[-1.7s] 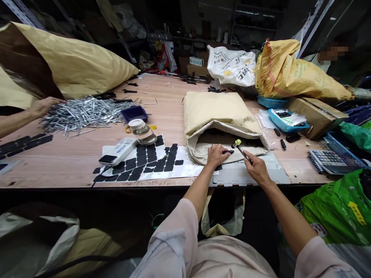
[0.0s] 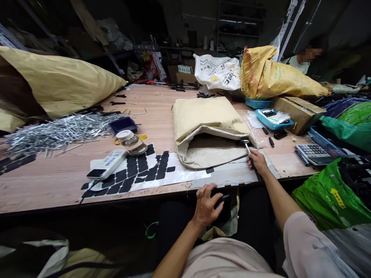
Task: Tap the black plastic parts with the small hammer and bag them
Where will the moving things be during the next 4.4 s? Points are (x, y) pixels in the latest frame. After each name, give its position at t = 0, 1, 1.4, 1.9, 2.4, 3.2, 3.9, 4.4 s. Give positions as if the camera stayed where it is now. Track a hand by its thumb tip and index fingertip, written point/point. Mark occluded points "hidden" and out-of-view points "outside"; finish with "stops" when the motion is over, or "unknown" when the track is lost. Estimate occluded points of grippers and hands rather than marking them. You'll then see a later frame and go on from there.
small hammer: (250, 154) (250, 154) (250, 154) (250, 154) (249, 155) (248, 153) (232, 158) (232, 159)
left hand: (222, 202)/(224, 195) (237, 145)/(234, 146) (218, 157)/(217, 155) stops
right hand: (248, 154)/(247, 149) (248, 153)/(247, 149) (249, 153)/(248, 149) (249, 154)/(247, 149) (247, 153)/(246, 149) (247, 154)/(246, 151) (233, 163)/(229, 154) (232, 163)/(228, 154)

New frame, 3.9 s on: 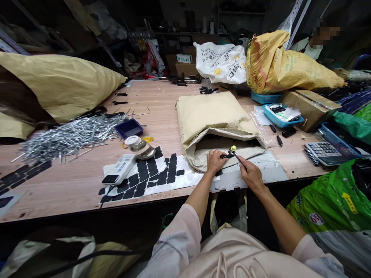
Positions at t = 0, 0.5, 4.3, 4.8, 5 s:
small hammer: (241, 161) (240, 161) (250, 156) stops
right hand: (242, 166)/(237, 156) (241, 165)/(236, 156) (248, 155)/(248, 151) stops

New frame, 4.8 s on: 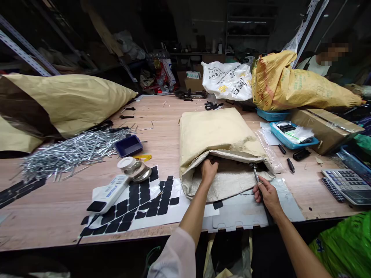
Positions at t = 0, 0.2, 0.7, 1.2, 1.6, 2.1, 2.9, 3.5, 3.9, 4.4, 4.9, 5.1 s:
small hammer: (259, 185) (260, 183) (259, 182) (259, 182) (258, 184) (248, 190) (253, 182) (256, 181) (255, 180) (257, 181) (252, 187) (251, 188)
left hand: (219, 161)/(217, 159) (211, 157)/(211, 157) (213, 166)/(210, 166) (229, 185)/(228, 178) (229, 183)/(229, 179) (228, 183)/(230, 179) (229, 183)/(229, 180) (242, 248)/(244, 234) (213, 160)/(211, 162) (225, 183)/(225, 181) (229, 184)/(228, 180) (229, 183)/(229, 179)
right hand: (257, 182)/(256, 176) (257, 182)/(257, 176) (258, 181)/(256, 175) (258, 181)/(256, 174) (255, 187)/(254, 177) (247, 193)/(242, 182) (252, 180)/(250, 174) (254, 179)/(252, 174) (254, 179)/(251, 175) (254, 179)/(252, 176) (250, 190)/(248, 181) (249, 191)/(245, 181)

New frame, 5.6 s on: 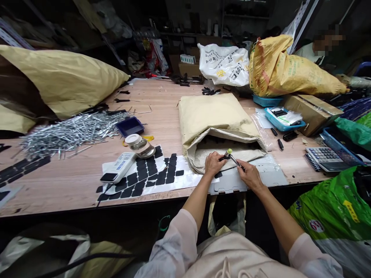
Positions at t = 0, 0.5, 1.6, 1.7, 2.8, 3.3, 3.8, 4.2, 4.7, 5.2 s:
small hammer: (238, 164) (246, 156) (248, 156) (248, 156) (246, 160) (242, 162) (249, 156) (250, 159) stops
black plastic part: hidden hidden hidden hidden (229, 158) (228, 158) (229, 158) (234, 179) hidden hidden
left hand: (226, 160)/(226, 157) (225, 160)/(225, 157) (215, 140)/(214, 142) (216, 140)/(214, 142) (228, 161)/(228, 158) (228, 161)/(228, 158) (228, 161)/(228, 158) (231, 182)/(230, 178) (227, 153)/(227, 152) unknown
right hand: (239, 167)/(235, 160) (246, 155)/(245, 153) (246, 155)/(245, 154) (246, 155)/(245, 154) (248, 161)/(244, 153) (243, 165)/(238, 157) (251, 159)/(247, 153) (252, 161)/(248, 155) stops

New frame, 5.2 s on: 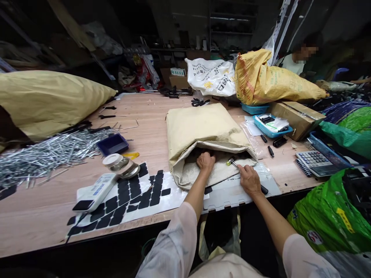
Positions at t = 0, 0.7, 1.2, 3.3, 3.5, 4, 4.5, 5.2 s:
small hammer: (242, 171) (240, 173) (228, 179) (240, 168) (239, 167) (240, 169) (236, 173) (234, 175)
right hand: (242, 172)/(238, 166) (241, 176)/(236, 168) (231, 180)/(226, 173) (241, 168)/(237, 164) (241, 168)/(237, 164) (240, 169)/(237, 164) (237, 177)/(234, 169) (235, 177)/(231, 170)

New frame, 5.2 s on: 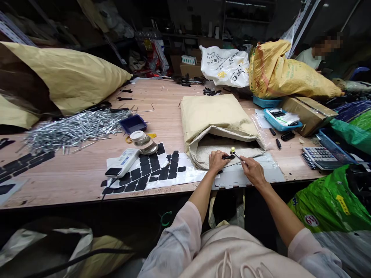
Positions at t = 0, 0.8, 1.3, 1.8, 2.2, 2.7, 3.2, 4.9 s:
small hammer: (242, 160) (249, 156) (248, 155) (248, 156) (249, 156) (243, 159) (235, 161) (247, 154)
left hand: (229, 160)/(228, 157) (231, 201)/(233, 196) (229, 142)/(228, 144) (226, 145)/(225, 146) (227, 157)/(226, 153) (229, 157)/(227, 155) (230, 157)/(227, 155) (212, 136)/(210, 139)
right hand: (243, 162)/(239, 156) (250, 157)/(248, 152) (250, 157)/(247, 152) (250, 157)/(247, 151) (250, 157)/(247, 152) (244, 160)/(241, 154) (237, 163)/(233, 157) (248, 156)/(246, 151)

